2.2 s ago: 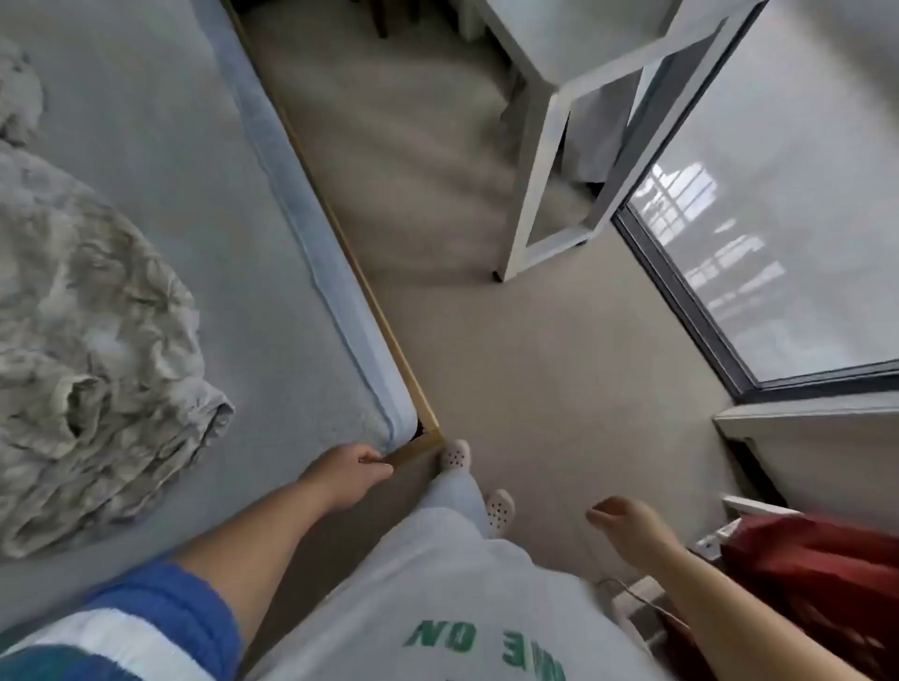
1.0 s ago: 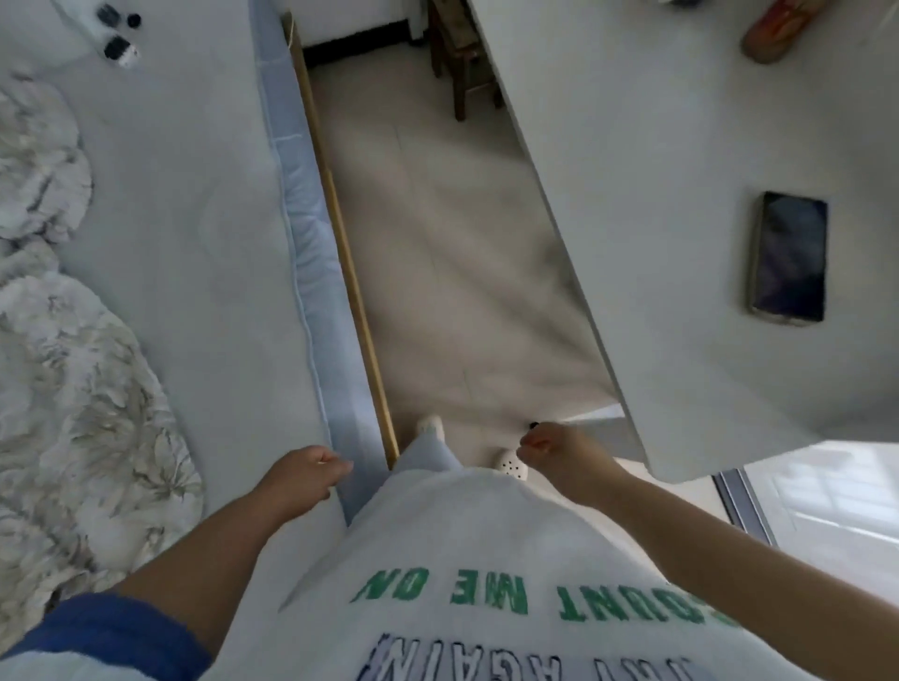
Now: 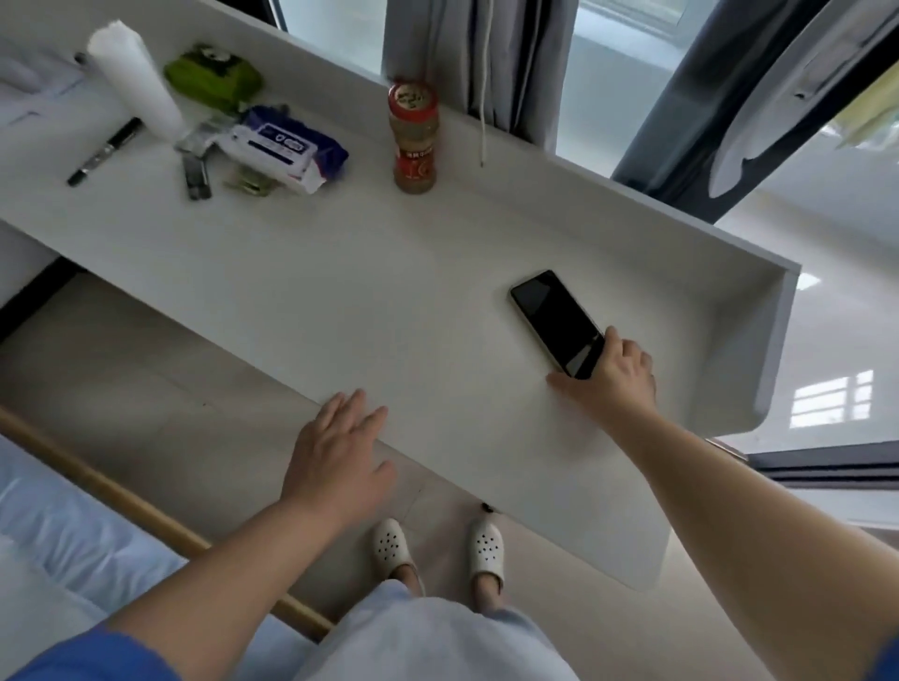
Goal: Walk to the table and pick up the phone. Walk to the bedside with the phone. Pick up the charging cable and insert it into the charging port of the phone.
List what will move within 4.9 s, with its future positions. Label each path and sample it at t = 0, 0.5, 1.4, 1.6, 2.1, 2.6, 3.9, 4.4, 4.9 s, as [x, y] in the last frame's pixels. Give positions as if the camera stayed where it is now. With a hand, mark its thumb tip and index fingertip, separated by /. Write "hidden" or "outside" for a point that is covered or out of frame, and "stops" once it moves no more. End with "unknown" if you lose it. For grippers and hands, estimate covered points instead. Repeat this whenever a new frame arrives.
black smartphone in a clear case: [559, 324] [539, 377] outside outside outside outside outside outside outside
left hand: [390, 448]/[382, 394] [408, 471]/[394, 413] outside outside outside outside outside outside outside
right hand: [550, 372]/[605, 331] [529, 431]/[553, 426] outside outside outside outside outside outside outside

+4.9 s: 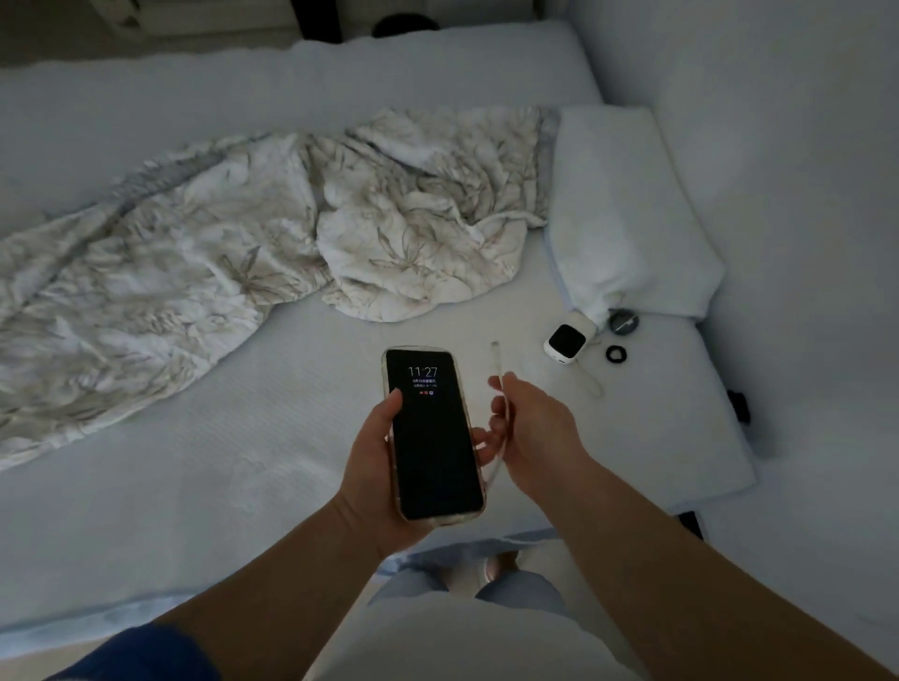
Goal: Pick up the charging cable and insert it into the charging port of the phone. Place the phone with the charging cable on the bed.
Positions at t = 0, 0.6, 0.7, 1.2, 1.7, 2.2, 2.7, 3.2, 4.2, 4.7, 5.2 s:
black smartphone in a clear case: [433, 435] [500, 399] [550, 410] [647, 465] [627, 464] [605, 474] [564, 478] [514, 449] [610, 490] [691, 451] [658, 417]
white charging cable: [503, 442] [563, 442] [585, 462] [705, 619] [707, 600] [629, 606] [534, 624] [486, 592] [520, 594] [614, 541] [593, 507]
left hand: [405, 397]/[464, 400] [443, 368]/[530, 352] [501, 377]/[585, 359] [595, 435]/[675, 414] [590, 446]/[635, 415] [538, 441]/[618, 435] [519, 456]/[549, 478] [468, 439]/[488, 459] [580, 473]/[591, 469] [670, 441]/[677, 444] [638, 407]/[645, 410]
right hand: [501, 374]/[483, 383] [607, 481]/[576, 503] [646, 508]/[628, 552] [740, 550]/[764, 633] [717, 551]/[751, 629] [661, 532]/[671, 576] [604, 495]/[587, 509] [557, 466]/[544, 482] [626, 524]/[619, 520] [701, 477]/[696, 474] [660, 436]/[662, 435]

